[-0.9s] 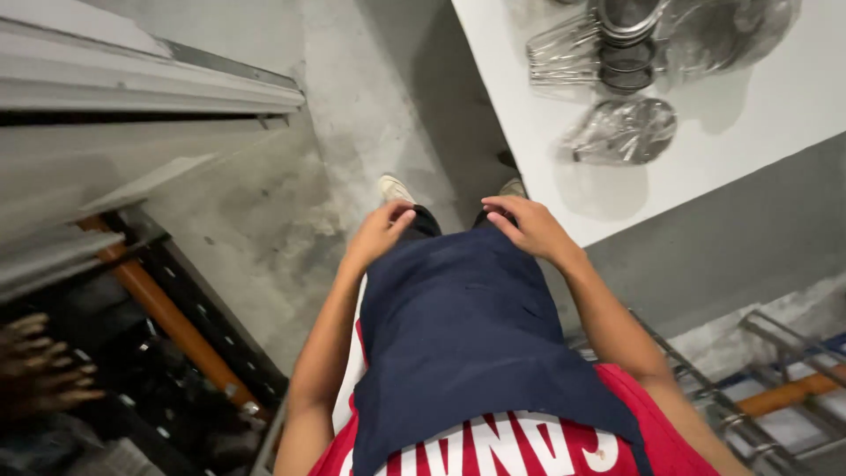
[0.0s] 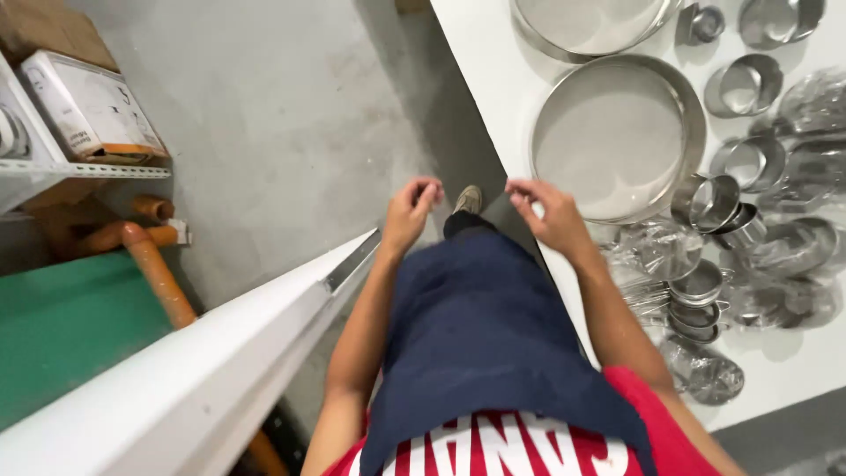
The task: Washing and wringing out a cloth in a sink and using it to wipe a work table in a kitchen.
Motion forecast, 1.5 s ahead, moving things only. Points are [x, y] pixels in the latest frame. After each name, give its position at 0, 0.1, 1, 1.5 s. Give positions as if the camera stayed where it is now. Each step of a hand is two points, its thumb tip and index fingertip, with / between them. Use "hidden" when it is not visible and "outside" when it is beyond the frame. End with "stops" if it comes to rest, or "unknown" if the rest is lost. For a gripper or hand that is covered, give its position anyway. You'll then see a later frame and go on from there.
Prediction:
left hand: [433, 186]/[439, 183] [428, 158]/[435, 157] outside outside
right hand: [514, 198]/[511, 181] [514, 162]/[511, 146] outside outside

